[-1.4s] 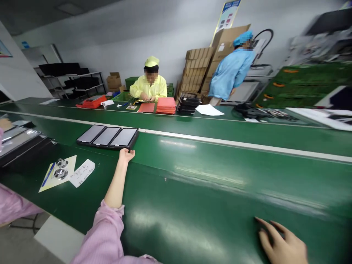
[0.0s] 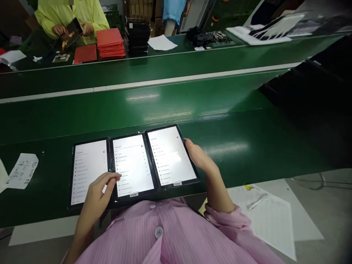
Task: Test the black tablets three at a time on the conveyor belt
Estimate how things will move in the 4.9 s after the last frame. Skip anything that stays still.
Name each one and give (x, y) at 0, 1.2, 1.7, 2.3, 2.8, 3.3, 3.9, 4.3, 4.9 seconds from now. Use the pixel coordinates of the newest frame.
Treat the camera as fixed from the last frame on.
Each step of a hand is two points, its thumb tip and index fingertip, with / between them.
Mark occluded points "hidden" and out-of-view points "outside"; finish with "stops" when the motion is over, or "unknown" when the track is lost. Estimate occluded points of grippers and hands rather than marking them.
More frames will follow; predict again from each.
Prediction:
left hand: (113, 180)/(119, 179) (100, 177)/(81, 165) (113, 190)/(105, 174) (114, 182)/(109, 171) (119, 184)/(118, 173) (96, 187)/(86, 175) (110, 184)/(102, 170) (127, 179)/(123, 166) (114, 179)/(106, 163)
right hand: (184, 139)/(177, 140) (176, 165)/(172, 155) (164, 172)/(161, 162) (154, 147)/(151, 133) (175, 173)/(172, 158) (177, 173)/(177, 156) (167, 166)/(167, 153) (174, 164)/(177, 150) (178, 163)/(183, 149)

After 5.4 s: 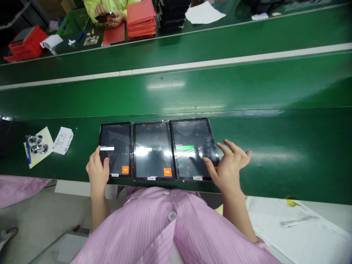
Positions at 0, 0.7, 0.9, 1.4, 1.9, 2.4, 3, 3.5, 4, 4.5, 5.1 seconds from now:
left hand: (106, 157)/(99, 147) (116, 147)/(115, 129) (135, 143)/(134, 124) (133, 147)/(132, 128) (120, 139)/(119, 130) (123, 136)/(120, 128) (123, 125)/(122, 118) (135, 113)/(130, 119) (174, 120)/(162, 126) (169, 125)/(168, 122) (163, 125)/(167, 111)
right hand: (203, 157)/(216, 143) (172, 155)/(164, 142) (157, 142)/(154, 127) (159, 146)/(154, 129) (194, 137)/(190, 121) (165, 139)/(161, 125) (204, 130)/(201, 120) (224, 109)/(211, 107) (225, 107)/(210, 109) (211, 111)/(208, 122) (200, 117)/(202, 110)

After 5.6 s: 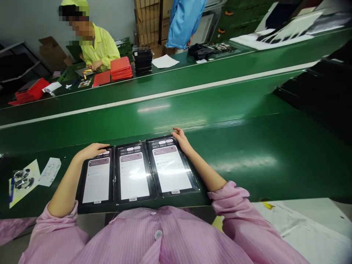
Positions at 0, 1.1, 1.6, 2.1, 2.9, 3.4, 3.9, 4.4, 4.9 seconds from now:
left hand: (109, 150)/(111, 146) (98, 164)/(99, 153) (105, 181)/(106, 171) (110, 167)/(111, 156) (115, 154)/(116, 144) (115, 157)/(115, 143) (115, 154)/(115, 146) (115, 152)/(116, 146) (139, 160)/(147, 153)
right hand: (173, 133)/(173, 129) (140, 160)/(140, 143) (159, 176)/(157, 158) (146, 177)/(143, 165) (184, 163)/(182, 154) (181, 148)/(182, 147) stops

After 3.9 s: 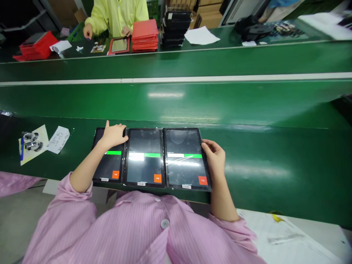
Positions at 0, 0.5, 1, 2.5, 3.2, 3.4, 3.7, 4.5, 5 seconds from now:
left hand: (126, 136)/(126, 128) (126, 134)/(127, 127) (152, 147)/(161, 141) (92, 158)/(91, 151) (90, 168)/(89, 163) (89, 164)/(84, 157) (129, 188)/(127, 171) (108, 180)/(106, 174) (116, 183)/(124, 180)
right hand: (201, 144)/(201, 142) (201, 143)/(201, 141) (201, 143)/(201, 140) (201, 143)/(202, 141) (166, 187)/(165, 173) (164, 189)/(165, 173) (165, 190)/(165, 173) (191, 179)/(191, 167) (192, 176)/(193, 165)

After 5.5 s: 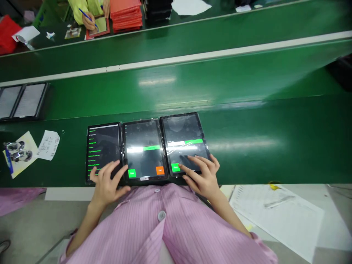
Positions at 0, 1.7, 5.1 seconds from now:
black tray of three tablets: (144, 150) (147, 154) (264, 138)
left hand: (129, 180)/(126, 165) (152, 121)/(154, 113) (165, 120)/(165, 114)
right hand: (184, 172)/(179, 165) (200, 121)/(199, 120) (337, 221)/(311, 211)

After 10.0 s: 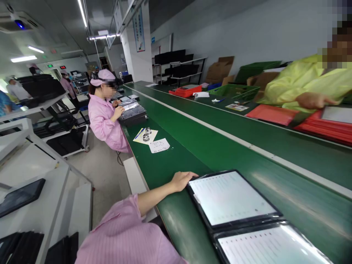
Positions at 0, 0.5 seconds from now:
black tray of three tablets: (259, 251) outside
left hand: (190, 172)/(199, 177) (176, 175)/(180, 177)

